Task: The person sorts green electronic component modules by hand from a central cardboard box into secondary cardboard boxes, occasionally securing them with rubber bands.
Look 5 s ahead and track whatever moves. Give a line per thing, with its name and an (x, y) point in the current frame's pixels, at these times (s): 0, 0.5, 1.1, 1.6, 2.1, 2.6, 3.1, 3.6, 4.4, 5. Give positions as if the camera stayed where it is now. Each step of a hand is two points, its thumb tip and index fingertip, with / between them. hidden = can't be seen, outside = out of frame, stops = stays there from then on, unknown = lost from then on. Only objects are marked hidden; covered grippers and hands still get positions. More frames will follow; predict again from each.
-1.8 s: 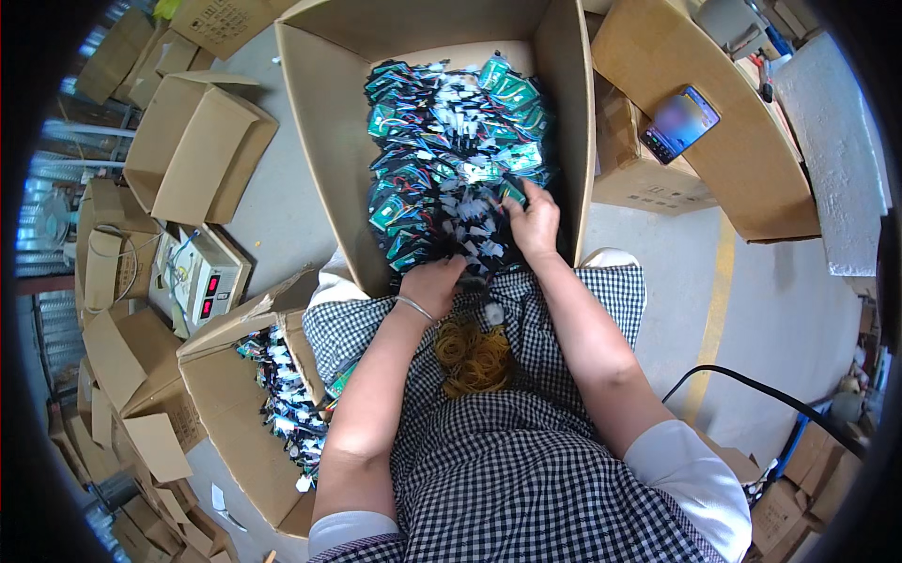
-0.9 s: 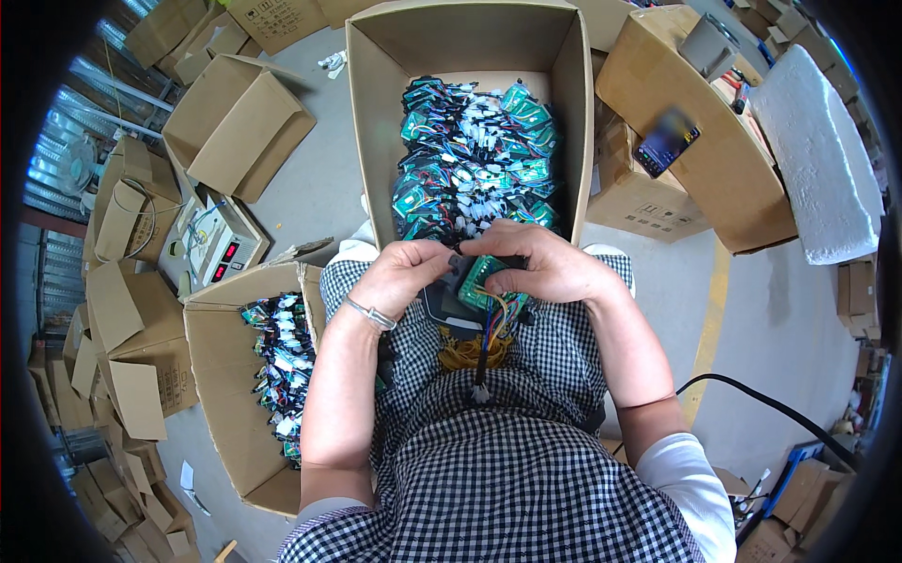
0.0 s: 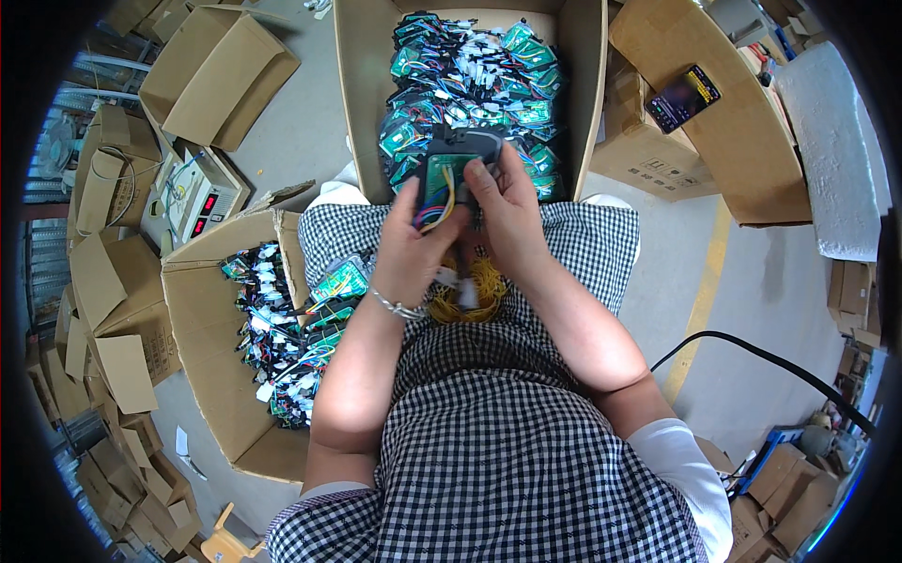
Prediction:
green circuit module with wires: (445, 183) (386, 234) (401, 249) (392, 234) (496, 295) (425, 311) (356, 354) (359, 343) (331, 343) (331, 343)
black display module with wires: (472, 151) (417, 212) (435, 232) (427, 216) hidden hidden hidden hidden hidden hidden
pair of green circuit modules: hidden hidden hidden hidden hidden hidden hidden (521, 169) (448, 172) (505, 205)
yellow rubber band: hidden (460, 258) (459, 272) (458, 281) (481, 247) (447, 313) hidden hidden hidden hidden
left hand: (460, 207)/(446, 177) (397, 248)/(399, 231) (399, 263)/(423, 248) (385, 249)/(404, 234) (481, 310)/(481, 288) (439, 333)/(421, 281) (341, 394)/(328, 328) (356, 339)/(342, 289) (393, 163)/(464, 147) (494, 258)/(498, 183)
right hand: (475, 164)/(474, 148) (467, 258)/(468, 246) (496, 248)/(498, 240) (491, 323)/(470, 315) (465, 259)/(459, 188) (476, 322)/(433, 281) (528, 191)/(525, 181) (506, 193)/(509, 180) (494, 281)/(468, 270) (518, 212)/(502, 183)

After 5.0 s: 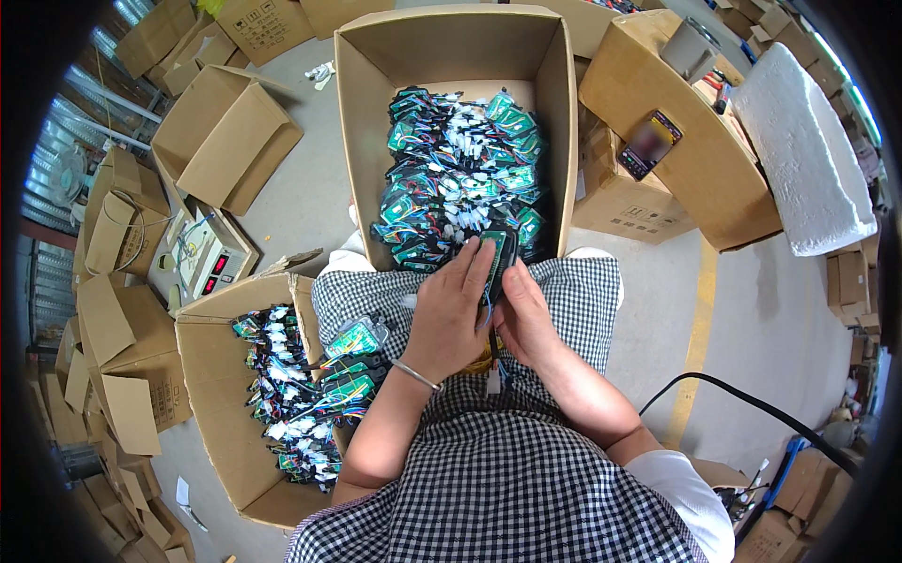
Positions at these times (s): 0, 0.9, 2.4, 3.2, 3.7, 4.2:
pair of green circuit modules: (495, 265) (415, 259) (418, 298) (419, 298) (437, 325) (455, 352)
yellow rubber band: hidden hidden (465, 299) (471, 342) (453, 285) (477, 351)
left hand: (488, 312)/(487, 246) (433, 278)/(426, 257) (426, 315)/(419, 300) (418, 320)/(432, 304) (471, 342)/(480, 313) (453, 366)/(445, 330)
right hand: (506, 270)/(492, 246) (491, 260)/(475, 233) (473, 296)/(472, 290) (514, 368)/(489, 370) (442, 311)/(437, 258) (487, 358)/(452, 306)

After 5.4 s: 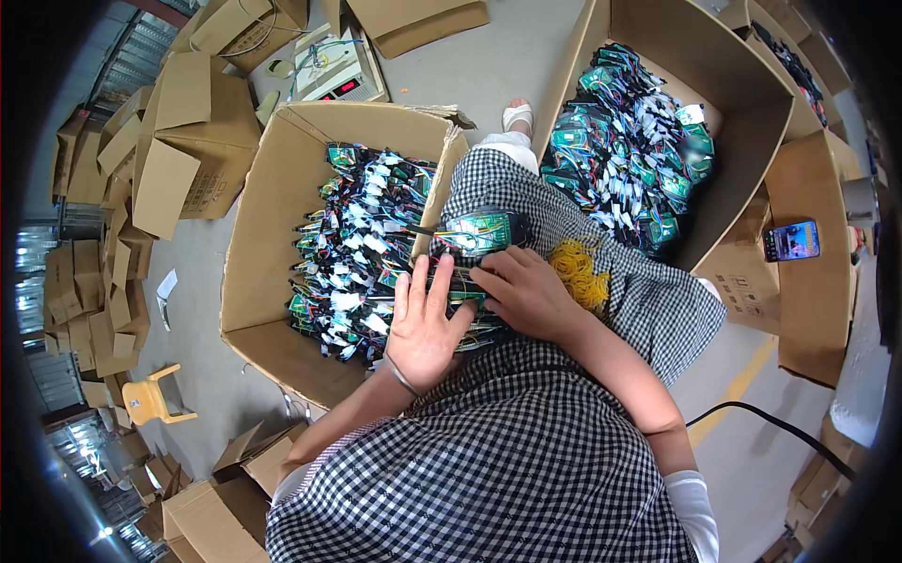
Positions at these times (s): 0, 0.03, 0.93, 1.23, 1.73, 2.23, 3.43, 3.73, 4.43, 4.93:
stack of green circuit modules: (479, 234) (479, 234) (473, 283) (478, 299) (490, 292) (449, 286) (339, 165) (349, 170) hidden hidden
left hand: (459, 337)/(465, 301) (458, 336)/(464, 294) (457, 349)/(468, 275) (464, 327)/(489, 294) (460, 342)/(475, 280) (426, 333)/(416, 305) (331, 167)/(324, 213) (347, 182)/(341, 195) (355, 146)/(354, 141) (532, 191)/(537, 181)
right hand: (490, 302)/(476, 269) (491, 303)/(476, 271) (511, 275)/(491, 253) (514, 281)/(493, 261) (523, 273)/(512, 244) (489, 287)/(474, 252) (500, 206)/(489, 178) (530, 221)/(520, 190) (649, 228)/(659, 220) (602, 240)/(625, 220)

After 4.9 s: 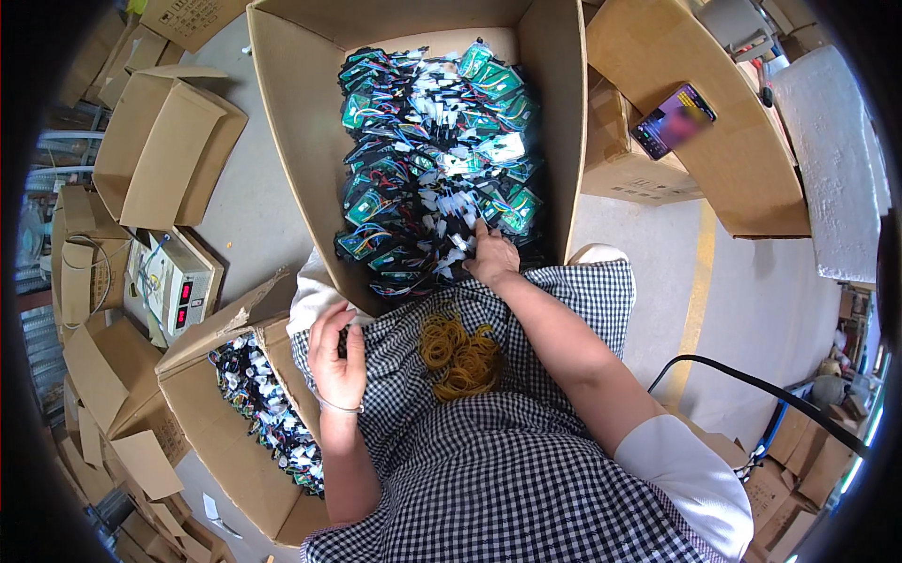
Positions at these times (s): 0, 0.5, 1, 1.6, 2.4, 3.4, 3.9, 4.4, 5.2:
pair of green circuit modules: hidden hidden (393, 263) (388, 256) (409, 243) (387, 322) (411, 353) (432, 354) (446, 346)
left hand: (353, 327)/(349, 316) (368, 324)/(368, 314) (395, 346)/(396, 337) (392, 277)/(376, 273) (418, 263)/(387, 264) (359, 357)/(364, 309) (429, 395)/(402, 337) (479, 421)/(418, 343) (441, 387)/(413, 346)
right hand: (470, 264)/(479, 224) (499, 236)/(507, 194) (449, 295)/(428, 259) (435, 239)/(431, 214) (449, 191)/(430, 177) (407, 333)/(406, 292) (432, 354)/(434, 333) (446, 332)/(446, 286) (422, 329)/(421, 307)

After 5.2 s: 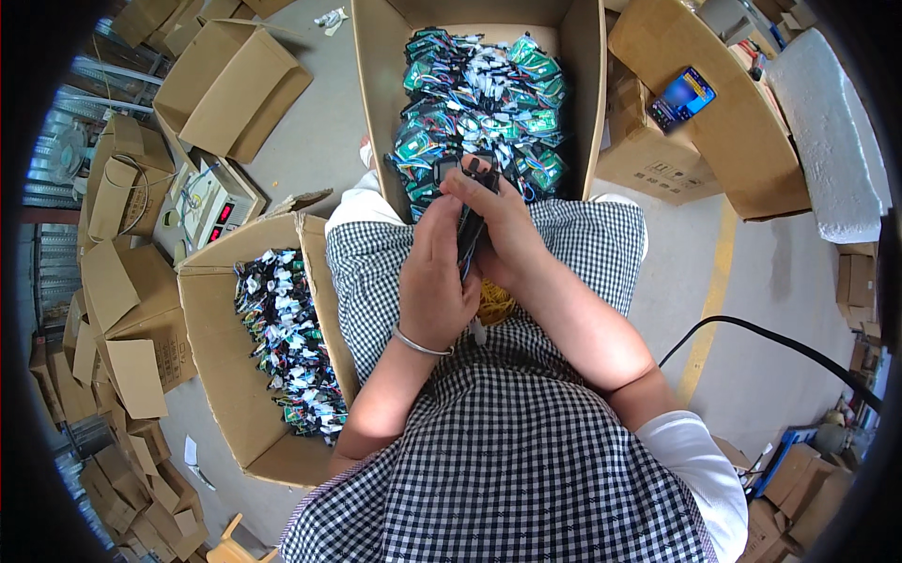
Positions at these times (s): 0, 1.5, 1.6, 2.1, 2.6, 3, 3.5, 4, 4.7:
pair of green circuit modules: (474, 211) (455, 263) (442, 263) (383, 253) (389, 255) (391, 288) (369, 302) (364, 302) (355, 301)
green circuit module with wires: hidden hidden hidden hidden hidden hidden (481, 161) (482, 179) (446, 135)
black display module with wires: hidden hidden hidden hidden hidden hidden (447, 171) (447, 171) (431, 134)
left hand: (462, 260)/(447, 197) (436, 298)/(446, 252) (417, 298)/(433, 256) (388, 282)/(386, 251) (396, 300)/(398, 258) (391, 320)/(399, 279) (358, 320)/(342, 292) (436, 198)/(420, 187) (432, 152)/(432, 157)
right hand: (458, 176)/(459, 170) (472, 240)/(468, 219) (480, 243)/(472, 228) (479, 226)/(414, 167) (430, 188)/(424, 183) (441, 294)/(389, 253) (502, 197)/(502, 191) (478, 185)/(502, 166) (450, 169)/(453, 145)

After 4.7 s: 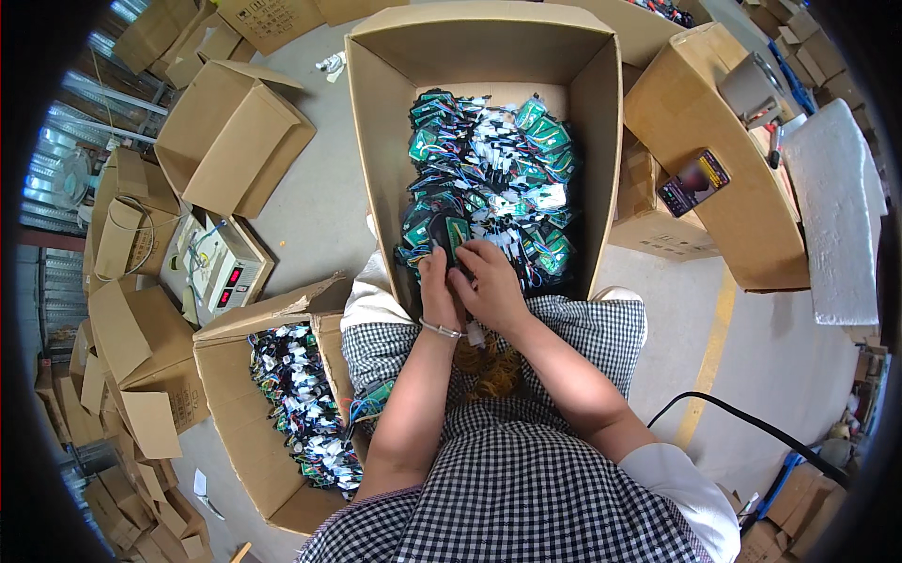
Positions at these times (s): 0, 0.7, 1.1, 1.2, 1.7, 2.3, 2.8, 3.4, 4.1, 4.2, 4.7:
green circuit module with wires: (454, 236) (441, 339) (395, 371) (395, 372) (435, 369) (422, 364) (392, 400) (363, 383) (384, 402) stops
black display module with wires: (438, 234) (459, 309) (411, 346) (411, 346) (462, 348) (451, 344) (414, 378) (374, 356) hidden hidden hidden
green circuit module with wires: hidden hidden (480, 270) (480, 270) (480, 270) (480, 270) (480, 270) (480, 270) (494, 275) (497, 271) (447, 331)
black display module with wires: hidden hidden hidden hidden hidden hidden hidden hidden hidden (421, 231) (410, 326)
yellow rubber band: hidden hidden hidden (498, 334) (480, 357) (477, 353) (473, 350) hidden hidden hidden hidden
left hand: (440, 252)/(440, 252) (444, 368)/(447, 339) (391, 390)/(393, 363) (392, 391)/(396, 365) (424, 381)/(435, 358) (419, 382)/(423, 364) (391, 416)/(392, 397) (356, 399)/(342, 387) (414, 259)/(408, 250) (419, 265)/(414, 255) (387, 306)/(406, 307)
right hand: (459, 274)/(461, 249) (446, 303)/(465, 241) (501, 333)/(490, 327) (503, 332)/(492, 325) (472, 353)/(469, 341) (529, 389)/(493, 311) (457, 382)/(449, 321) (489, 294)/(488, 277) (498, 276)/(501, 258) (505, 277)/(503, 255) (474, 335)/(471, 297)

